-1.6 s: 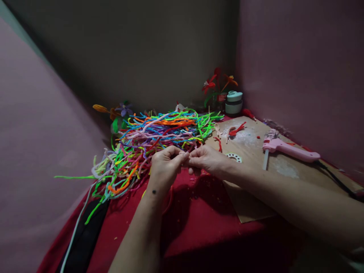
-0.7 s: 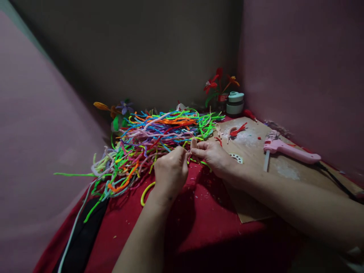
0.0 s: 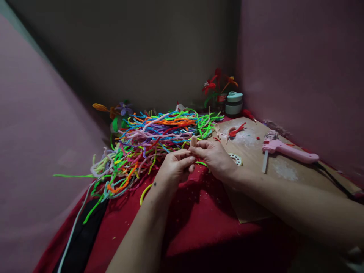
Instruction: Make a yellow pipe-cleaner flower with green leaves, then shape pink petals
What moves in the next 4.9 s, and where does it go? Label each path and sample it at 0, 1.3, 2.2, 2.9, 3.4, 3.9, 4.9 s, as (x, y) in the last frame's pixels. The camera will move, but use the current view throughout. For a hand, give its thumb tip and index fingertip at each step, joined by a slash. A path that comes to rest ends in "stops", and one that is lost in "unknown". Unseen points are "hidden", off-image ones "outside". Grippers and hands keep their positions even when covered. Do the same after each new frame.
left hand: (198, 157)/(196, 160) (191, 153)/(185, 164) (188, 150)/(189, 154) (202, 162)/(195, 169) (197, 153)/(195, 151) (195, 150)/(190, 153) (189, 154)/(192, 153)
right hand: (187, 149)/(189, 152) (187, 150)/(186, 155) (187, 150)/(193, 157) (192, 144)/(196, 150) (189, 146)/(191, 151) (191, 148)/(190, 156) (192, 152)/(192, 152)

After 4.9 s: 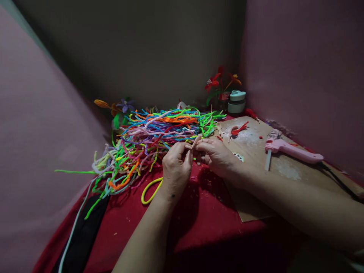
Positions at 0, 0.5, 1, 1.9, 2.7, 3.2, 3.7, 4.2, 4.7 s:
pink pipe-cleaner petal: (196, 143) (197, 142) (195, 143) (194, 140) (191, 157) (192, 158) (193, 152) (195, 148) (197, 148)
left hand: (191, 152)/(194, 151) (191, 151)/(195, 153) (194, 149)/(195, 153) (194, 148)/(193, 152) (190, 151)/(193, 153) (192, 152)/(195, 157) (190, 151)/(190, 158) (170, 142)/(172, 148) (205, 161)/(200, 166)
right hand: (194, 150)/(194, 150) (196, 150)/(195, 149) (195, 151)/(195, 149) (191, 147)/(192, 148) (184, 160)/(191, 166) (189, 164)/(193, 167) (188, 153)/(197, 160) (192, 148)/(197, 151) (192, 147)/(196, 154)

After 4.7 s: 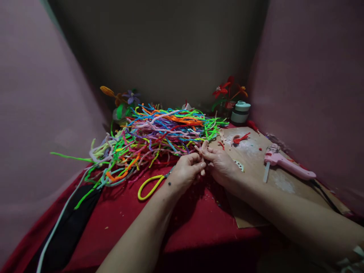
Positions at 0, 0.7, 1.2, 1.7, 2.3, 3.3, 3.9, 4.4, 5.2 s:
pink pipe-cleaner petal: (203, 150) (203, 149) (203, 150) (204, 161) (203, 163) (202, 158) (201, 157) (206, 154) (204, 157)
left hand: (210, 164)/(204, 169) (200, 153)/(200, 151) (200, 151)/(200, 155) (205, 158)/(204, 160) (200, 154)/(202, 158) (199, 151)/(200, 152) (197, 148)/(196, 150) (206, 162)/(204, 163) (203, 164)/(201, 167)
right hand: (199, 148)/(201, 156) (199, 148)/(206, 157) (203, 155)/(205, 158) (201, 163)/(203, 167) (202, 168)/(204, 171) (200, 163)/(205, 167) (201, 159)/(208, 165) (206, 160)/(207, 160) (202, 156)/(200, 161)

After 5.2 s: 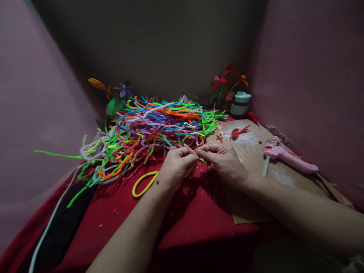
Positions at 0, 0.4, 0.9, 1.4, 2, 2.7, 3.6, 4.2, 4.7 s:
pink pipe-cleaner petal: (198, 152) (196, 153) (196, 152) (201, 157) (199, 161) (203, 153) (198, 153) (201, 150) (197, 138)
left hand: (198, 160)/(196, 163) (196, 159)/(195, 165) (201, 155)/(197, 155) (199, 156)/(204, 158) (198, 159)/(196, 163) (198, 156)/(198, 159) (194, 158)/(194, 163) (196, 157)/(195, 163) (189, 152)/(190, 158)
right hand: (197, 152)/(195, 157) (198, 149)/(197, 158) (198, 154)/(199, 160) (195, 153)/(203, 161) (198, 155)/(196, 158) (199, 155)/(209, 162) (202, 155)/(210, 160) (201, 152)/(204, 155) (198, 147)/(202, 153)

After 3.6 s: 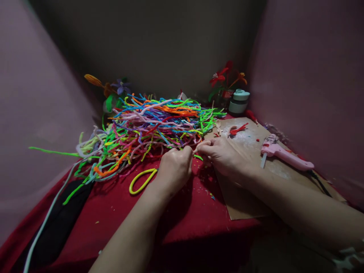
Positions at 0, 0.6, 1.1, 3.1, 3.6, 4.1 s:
pink pipe-cleaner petal: (196, 150) (198, 147) (196, 135) hidden hidden hidden
left hand: (191, 155)/(191, 160) (193, 155)/(193, 160) (187, 150)/(187, 155) (211, 160)/(210, 168) stops
right hand: (199, 152)/(207, 157) (199, 149)/(201, 152) (196, 144)/(200, 150) (206, 133)/(209, 146) unknown

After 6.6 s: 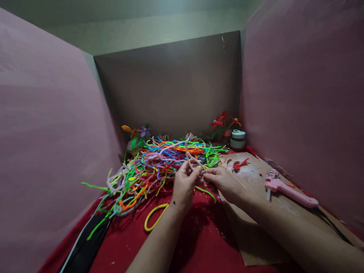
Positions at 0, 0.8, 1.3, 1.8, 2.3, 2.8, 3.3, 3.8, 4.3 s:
long pink pipe cleaner: (192, 160) (190, 164) (188, 163) (191, 163) (188, 160) (190, 161) (192, 162) (194, 162) (204, 161)
left hand: (204, 167)/(199, 163) (201, 166)/(201, 167) (196, 165)/(195, 171) (202, 172)/(201, 176) (202, 170)/(199, 176) (200, 169)/(197, 176) (201, 170)/(198, 175) (203, 170)/(199, 178) (202, 172)/(205, 169)
right hand: (202, 177)/(206, 184) (202, 177)/(201, 180) (203, 176)/(201, 178) (199, 182)/(201, 181) (200, 177)/(202, 185) (199, 183)/(201, 188) (201, 183)/(203, 188) (201, 180)/(202, 183) (206, 178)/(210, 181)

